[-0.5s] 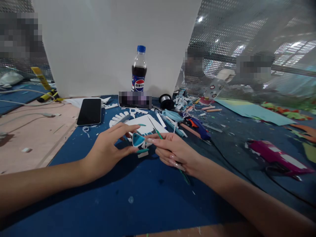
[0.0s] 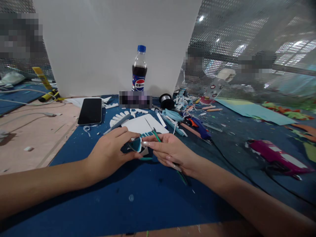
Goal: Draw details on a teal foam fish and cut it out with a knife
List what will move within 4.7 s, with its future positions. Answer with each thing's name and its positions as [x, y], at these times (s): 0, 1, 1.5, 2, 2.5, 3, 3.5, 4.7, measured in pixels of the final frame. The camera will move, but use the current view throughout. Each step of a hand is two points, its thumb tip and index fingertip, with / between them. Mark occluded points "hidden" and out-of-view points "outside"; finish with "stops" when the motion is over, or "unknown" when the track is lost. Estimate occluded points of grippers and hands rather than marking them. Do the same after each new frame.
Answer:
green craft knife: [169, 154] [152, 147] [150, 150] [149, 151] [150, 151] [148, 152] [149, 152] [147, 151]
left hand: [139, 148]/[138, 139] [141, 150]/[134, 138] [141, 151]/[134, 140] [141, 152]/[134, 141] [139, 153]/[135, 143] stops
right hand: [144, 142]/[142, 144] [158, 150]/[152, 149] [153, 153]/[154, 153] [154, 153]/[154, 153] [152, 152]/[150, 154] [150, 152]/[149, 154] [153, 154]/[151, 154] [149, 154]/[147, 155]

